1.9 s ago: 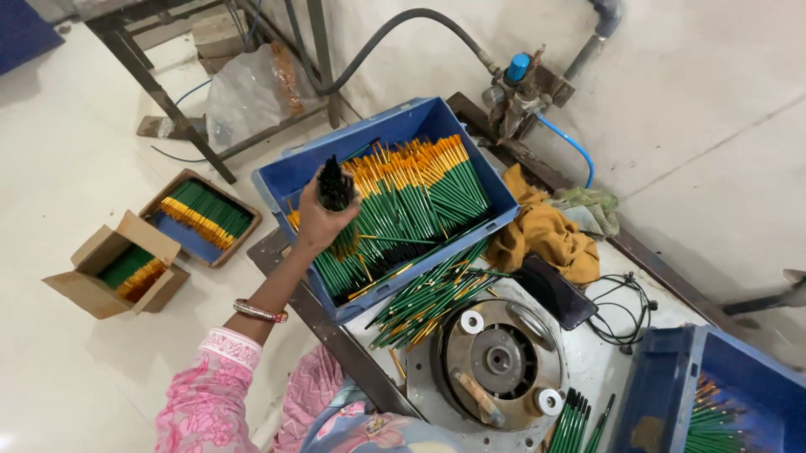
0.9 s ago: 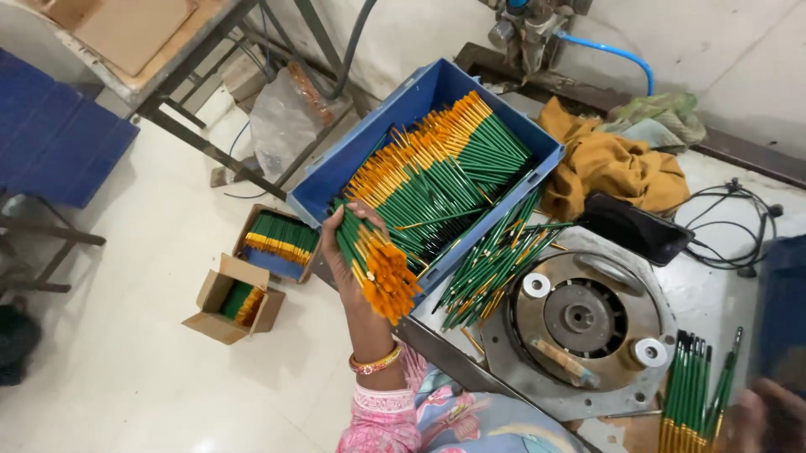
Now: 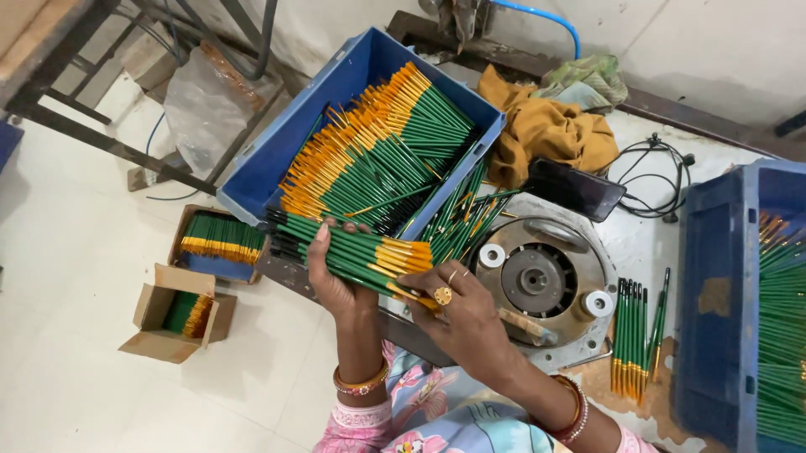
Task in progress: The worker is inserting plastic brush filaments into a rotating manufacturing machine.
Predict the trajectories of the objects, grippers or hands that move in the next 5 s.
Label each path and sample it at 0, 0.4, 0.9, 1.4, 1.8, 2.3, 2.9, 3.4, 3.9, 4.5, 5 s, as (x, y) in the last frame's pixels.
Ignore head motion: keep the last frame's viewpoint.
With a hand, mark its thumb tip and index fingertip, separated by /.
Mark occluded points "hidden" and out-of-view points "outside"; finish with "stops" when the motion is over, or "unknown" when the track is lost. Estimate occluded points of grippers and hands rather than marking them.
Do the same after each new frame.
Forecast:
large bundle of green paintbrushes: (353, 255) (351, 270) (302, 279) (437, 330) (490, 367) (469, 367) (436, 362) (442, 362) (465, 365) (442, 370) (446, 367)
single green paintbrush: (384, 284) (437, 301) (471, 223) hidden hidden hidden hidden hidden hidden hidden hidden
small bunch of green paintbrushes: hidden hidden hidden hidden hidden hidden (606, 327) (560, 321) (578, 360) (569, 322) (564, 319)
left hand: (321, 232)/(324, 223) (310, 226)/(321, 225) (255, 241)/(267, 233) (439, 300)/(443, 282) (495, 350)/(499, 327) (481, 358)/(480, 334) (448, 335)/(447, 329) (458, 340)/(454, 328) (487, 367)/(476, 334) (464, 344)/(459, 331) (463, 350)/(459, 336)
right hand: (414, 303)/(406, 276) (482, 299)/(484, 290) (472, 229)/(480, 224) (514, 261)/(513, 254) (478, 304)/(472, 289) (498, 350)/(514, 329) (619, 330)/(617, 334) (562, 316)/(568, 317) (557, 351)/(557, 342) (572, 324)/(577, 320) (562, 320)/(563, 309)

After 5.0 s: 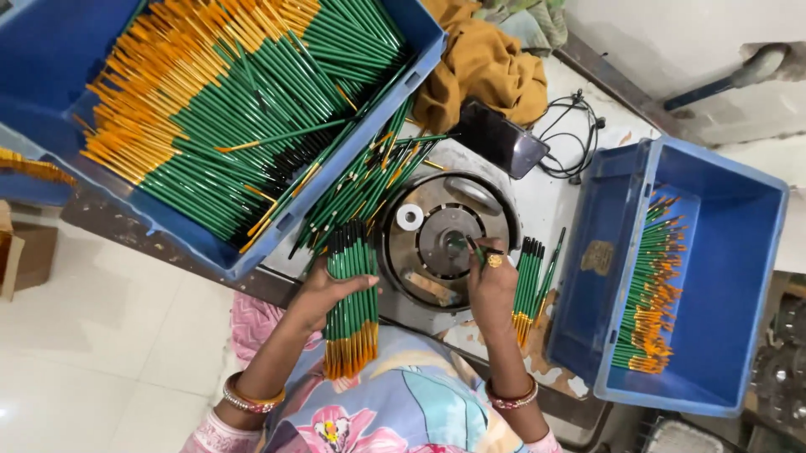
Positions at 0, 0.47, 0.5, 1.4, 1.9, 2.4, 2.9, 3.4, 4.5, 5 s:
large bundle of green paintbrushes: (351, 299) (375, 299) (361, 291) (353, 302) (365, 293) (349, 299) (350, 297) (352, 287) (364, 300) (351, 297)
small bunch of green paintbrushes: (476, 249) (441, 294) (461, 279) (476, 249) (465, 288) (487, 251) (477, 246) (557, 262) (507, 287) (493, 262)
left hand: (371, 281)/(366, 265) (394, 307)/(385, 261) (391, 300)/(384, 260) (371, 283)/(367, 267) (395, 304)/(391, 263) (367, 273)/(362, 262) (369, 276)/(364, 262) (378, 278)/(372, 263) (386, 290)/(371, 254) (372, 281)/(365, 262)
right hand: (473, 250)/(477, 239) (463, 290)/(458, 275) (495, 279)/(480, 267) (470, 248)/(477, 239) (481, 289)/(468, 275) (482, 258)/(486, 245) (474, 253)/(481, 238) (525, 269)/(520, 266) (476, 266)/(472, 255) (497, 273)/(503, 263)

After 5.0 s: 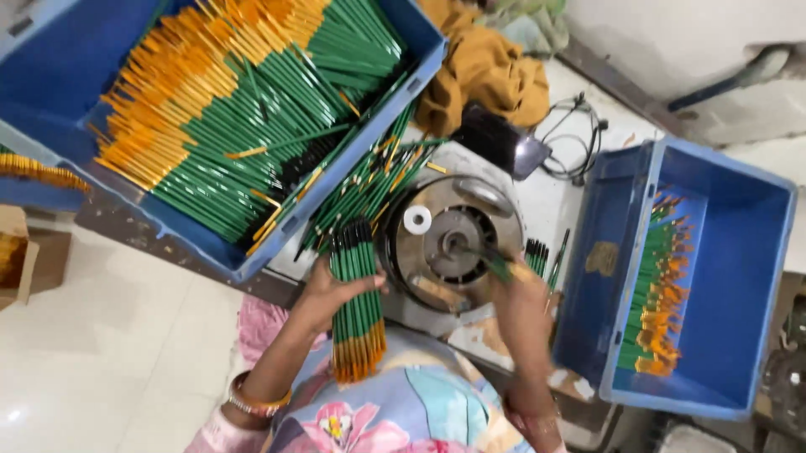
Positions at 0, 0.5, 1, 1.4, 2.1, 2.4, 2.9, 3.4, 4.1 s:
large bundle of green paintbrushes: (356, 299) (356, 304) (382, 297) (354, 310) (356, 308) (372, 301) (351, 307) (356, 308) (358, 311)
small bunch of green paintbrushes: (496, 264) (483, 255) (431, 300) (487, 264) (477, 255) (438, 297) (484, 260) (471, 257) (517, 286)
left hand: (377, 283)/(370, 265) (379, 286)/(371, 266) (398, 310)/(387, 265) (369, 287)/(365, 273) (377, 296)/(371, 278) (396, 312)/(387, 267) (367, 287)/(361, 268) (377, 295)/(371, 280) (368, 279)/(367, 268)
right hand: (501, 275)/(507, 266) (477, 257)/(487, 246) (446, 299)/(447, 281) (481, 273)/(486, 258) (473, 264)/(472, 244) (438, 304)/(442, 290) (479, 271)/(485, 253) (473, 269)/(487, 247) (508, 279)/(515, 269)

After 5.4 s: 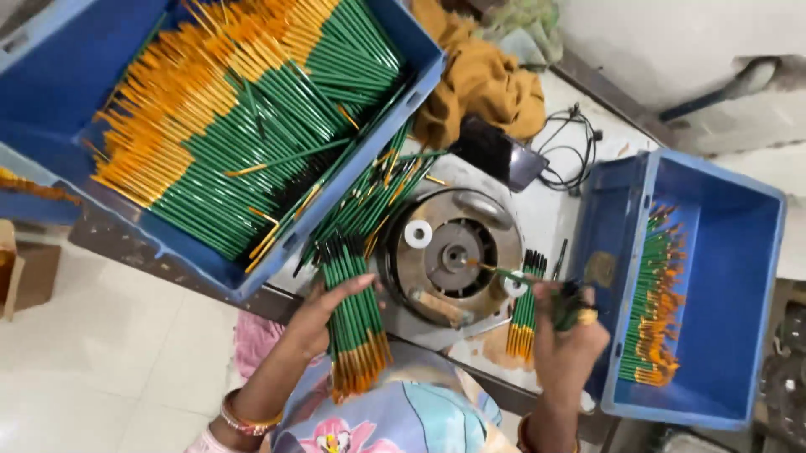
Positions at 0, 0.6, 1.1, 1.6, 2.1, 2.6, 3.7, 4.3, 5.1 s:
large bundle of green paintbrushes: (354, 317) (356, 308) (385, 306) (360, 319) (355, 315) (356, 302) (373, 315) (353, 319) (381, 316)
small bunch of green paintbrushes: (564, 307) (479, 266) (439, 312) (489, 270) (479, 262) (557, 285) (495, 308) (485, 271) (462, 320)
left hand: (368, 280)/(367, 270) (376, 289)/(370, 278) (401, 320)/(398, 288) (380, 295)/(376, 281) (377, 296)/(371, 284) (385, 298)/(371, 269) (401, 316)/(396, 292) (372, 295)/(365, 282) (406, 324)/(397, 289)
right hand: (528, 279)/(533, 276) (471, 271)/(483, 257) (430, 314)/(442, 299) (485, 272)/(492, 256) (478, 273)/(488, 253) (519, 288)/(519, 279) (458, 294)/(466, 279) (484, 276)/(492, 260) (442, 319)/(454, 297)

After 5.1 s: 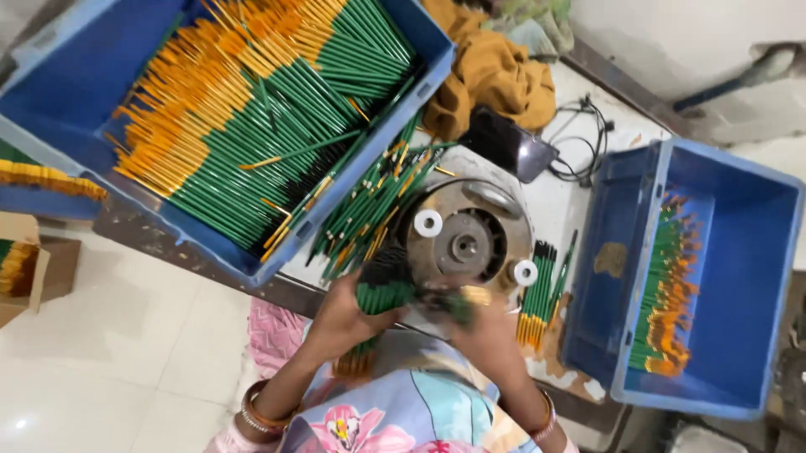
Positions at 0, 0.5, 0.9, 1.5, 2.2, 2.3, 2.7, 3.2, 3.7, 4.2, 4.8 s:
large bundle of green paintbrushes: (375, 306) (355, 306) (352, 304) (380, 296) (354, 308) (355, 303) (360, 311) (351, 310) (352, 304) (380, 309) (357, 306)
small bunch of green paintbrushes: (456, 307) (483, 259) (473, 256) (441, 302) (479, 261) (479, 259) (511, 291) (501, 267) (474, 259) (428, 313) (474, 261)
left hand: (400, 313)/(390, 278) (374, 287)/(369, 272) (372, 284)/(364, 270) (395, 315)/(391, 277) (374, 285)/(365, 272) (375, 286)/(366, 272) (387, 310)/(378, 285) (367, 290)/(362, 274) (371, 287)/(361, 270) (400, 327)/(395, 296) (378, 287)/(368, 274)
right hand: (436, 306)/(447, 284) (487, 271)/(497, 256) (470, 264)/(482, 250) (439, 302)/(446, 288) (473, 267)/(484, 253) (472, 264)/(485, 252) (461, 278)/(470, 264) (488, 270)/(504, 256) (466, 262)/(480, 251) (428, 319)/(438, 299) (471, 263)/(479, 245)

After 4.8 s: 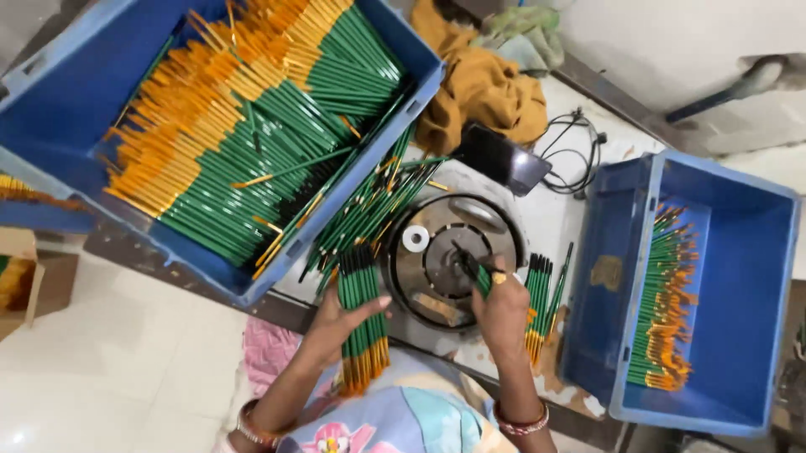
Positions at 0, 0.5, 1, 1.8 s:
small bunch of green paintbrushes: (480, 274) (475, 265) (537, 296) (478, 271)
right hand: (477, 277)/(484, 259) (474, 275)/(484, 255) (493, 297)/(499, 285) (475, 281)/(488, 263)

